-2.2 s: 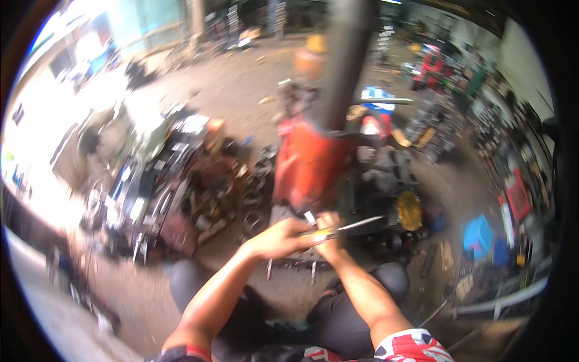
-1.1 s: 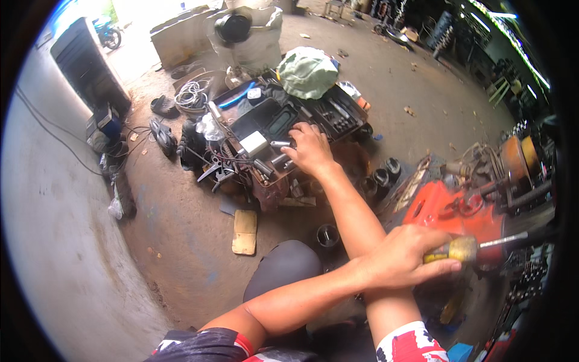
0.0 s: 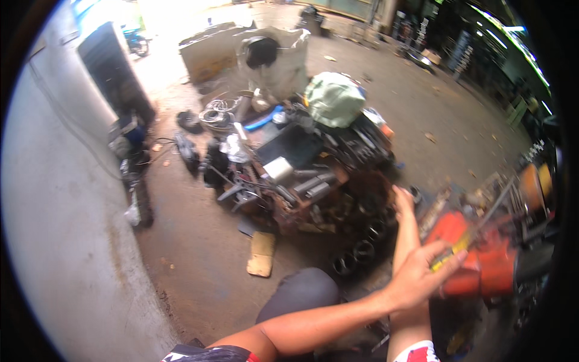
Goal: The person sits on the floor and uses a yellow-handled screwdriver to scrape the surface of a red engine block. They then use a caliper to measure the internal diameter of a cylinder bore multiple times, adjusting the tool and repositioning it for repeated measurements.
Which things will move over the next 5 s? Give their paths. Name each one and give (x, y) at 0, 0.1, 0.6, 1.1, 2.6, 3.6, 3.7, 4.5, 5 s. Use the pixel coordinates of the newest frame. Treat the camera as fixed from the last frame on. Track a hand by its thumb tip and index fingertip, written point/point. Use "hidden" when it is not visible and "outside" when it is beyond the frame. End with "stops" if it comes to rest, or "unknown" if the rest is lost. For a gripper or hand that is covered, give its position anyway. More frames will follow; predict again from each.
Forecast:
yellow-handled screwdriver: (465, 243) (462, 227) (449, 214) (441, 214) (424, 191) (434, 217) (434, 218) (441, 216) (448, 226)
reddish sandpaper disc with grey back: (371, 186) (371, 186) (373, 183) (372, 185) (457, 353) (390, 272) (392, 267) (422, 308) (394, 269)
left hand: (459, 257)/(455, 264) (454, 246)/(452, 249) (443, 226)/(443, 237) (439, 227)/(434, 248) (421, 210)/(421, 219) (429, 229)/(426, 237) (430, 230)/(427, 237) (433, 228)/(433, 239) (441, 238)/(437, 244)
right hand: (392, 187)/(392, 187) (392, 186)/(390, 188) (400, 180)/(395, 176) (390, 187)/(391, 188) (477, 328)/(481, 297) (384, 274)/(388, 266) (381, 266)/(384, 257) (408, 309)/(414, 305) (386, 273)/(387, 267)

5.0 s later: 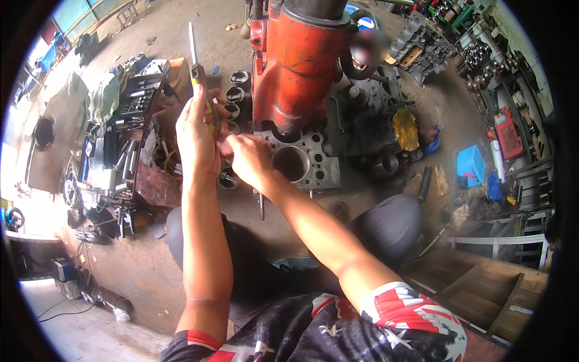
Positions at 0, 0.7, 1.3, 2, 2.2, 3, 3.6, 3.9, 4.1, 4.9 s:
yellow-handled screwdriver: (197, 74) (164, 85) (160, 87) (190, 81) (179, 85) (164, 91) (165, 90) (171, 88) (173, 87) (195, 83)
reddish sandpaper disc with grey back: (228, 145) (288, 148) (287, 154) (248, 153) (279, 163) (385, 165) stops
left hand: (196, 88)/(217, 93) (165, 100)/(187, 101) (162, 103)/(183, 103) (189, 97)/(209, 101) (180, 101)/(200, 102) (165, 105)/(187, 105) (168, 107)/(187, 106) (174, 106)/(193, 106) (175, 105)/(195, 106) (200, 101)/(216, 106)
right hand: (240, 153)/(236, 148) (288, 157)/(285, 150) (305, 153)/(288, 148) (251, 167)/(240, 161) (302, 171)/(290, 163) (402, 142)/(404, 129) (330, 164)/(308, 141) (325, 160)/(306, 140) (322, 158)/(304, 139) (309, 149)/(301, 140)

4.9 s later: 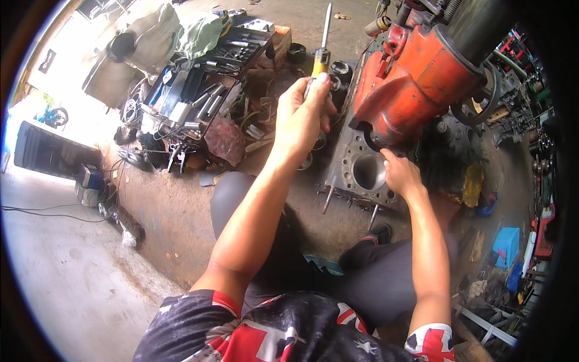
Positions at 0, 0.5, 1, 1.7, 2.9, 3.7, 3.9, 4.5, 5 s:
yellow-handled screwdriver: (322, 57) (314, 56) (316, 57) (312, 62) (319, 70) (323, 66) (327, 67) (383, 121) (362, 176)
left hand: (323, 77)/(333, 88) (318, 76)/(326, 88) (317, 75)/(327, 88) (309, 81)/(319, 88) (319, 85)/(324, 95) (320, 84)/(326, 95) (324, 84)/(328, 96) (364, 147)/(360, 134) (351, 185)/(346, 168)
right hand: (390, 164)/(384, 152) (388, 164)/(384, 151) (397, 178)/(388, 155) (394, 179)/(387, 156) (385, 166)/(380, 156) (387, 163)/(381, 154) (388, 164)/(381, 152) (375, 157)/(380, 152) (408, 162)/(408, 162)

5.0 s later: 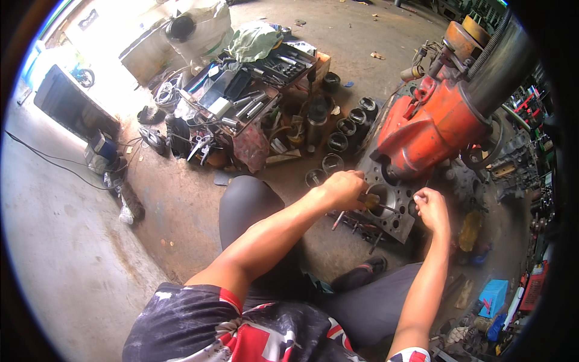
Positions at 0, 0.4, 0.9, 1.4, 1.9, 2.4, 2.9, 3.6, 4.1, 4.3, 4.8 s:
yellow-handled screwdriver: (374, 203) (379, 206) (377, 208) (376, 207) (376, 207) (376, 207) (376, 207) (340, 153) hidden hidden hidden
crumpled yellow sandpaper disc: (470, 230) (470, 230) (470, 230) (470, 226) (440, 251) stops
steel spring caliper: hidden hidden (481, 207) (481, 207) (481, 207) (474, 207) (477, 225) (429, 275) (374, 250) (373, 226) (392, 227)
left hand: (363, 210)/(361, 194) (370, 211)/(369, 197) (358, 212)/(365, 197) (292, 183)/(293, 164) (282, 187)/(276, 175) (294, 188)/(289, 177) (321, 196)/(323, 176) (320, 159)/(326, 148) (248, 98)/(246, 87) (317, 103)/(315, 95) (363, 182)/(374, 166)
right hand: (416, 198)/(415, 199) (425, 204)/(428, 209) (477, 221)/(478, 222) (468, 236)/(468, 237) (453, 237)/(454, 239) (463, 207)/(465, 210) (481, 224)/(479, 222) (421, 288)/(434, 274) (367, 258)/(375, 249) (367, 230)/(374, 224) (380, 234)/(385, 229)

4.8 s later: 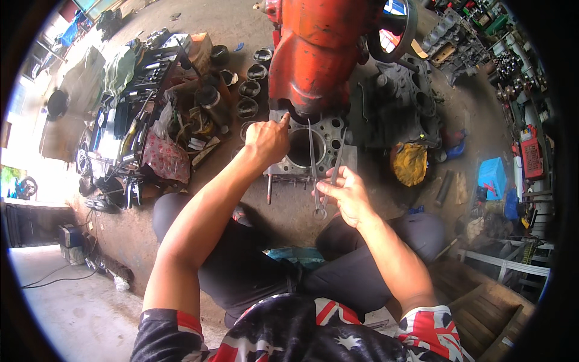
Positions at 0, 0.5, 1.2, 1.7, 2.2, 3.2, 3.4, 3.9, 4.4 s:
steel spring caliper: (326, 172) (324, 176) (308, 156) (308, 153) stops
left hand: (278, 137)/(283, 114) (285, 120)/(283, 113) (299, 149)/(284, 167) (302, 153)/(292, 169) stops
right hand: (320, 183)/(326, 174) (318, 186)/(324, 176) (304, 168)/(310, 158) (306, 161)/(310, 153) stops

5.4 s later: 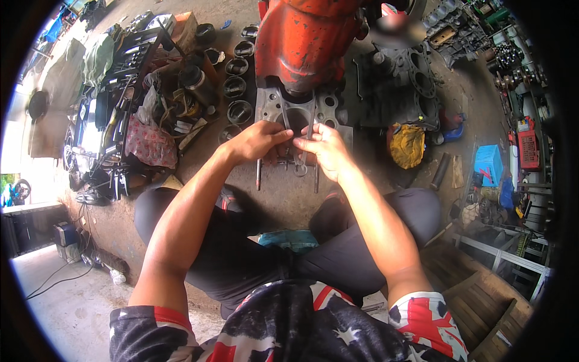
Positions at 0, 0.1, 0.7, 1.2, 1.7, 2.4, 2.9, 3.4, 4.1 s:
steel spring caliper: (299, 132) (299, 132) (314, 158) (349, 185) (354, 188) (351, 186) (338, 175) (322, 196) (313, 216)
left hand: (292, 131)/(284, 148) (292, 132)/(284, 149) (281, 127)/(270, 124) (324, 128)/(307, 124) (334, 113)/(312, 111) (323, 183)/(311, 168) (321, 200)/(333, 207) (304, 192)/(328, 188) (299, 221)/(303, 146)
right hand: (297, 140)/(303, 131) (297, 140)/(302, 132) (312, 167)/(317, 157) (348, 203)/(352, 190) (350, 200)/(355, 188) (348, 202)/(352, 188) (344, 206)/(351, 187) (331, 229)/(332, 207) (318, 236)/(314, 210)

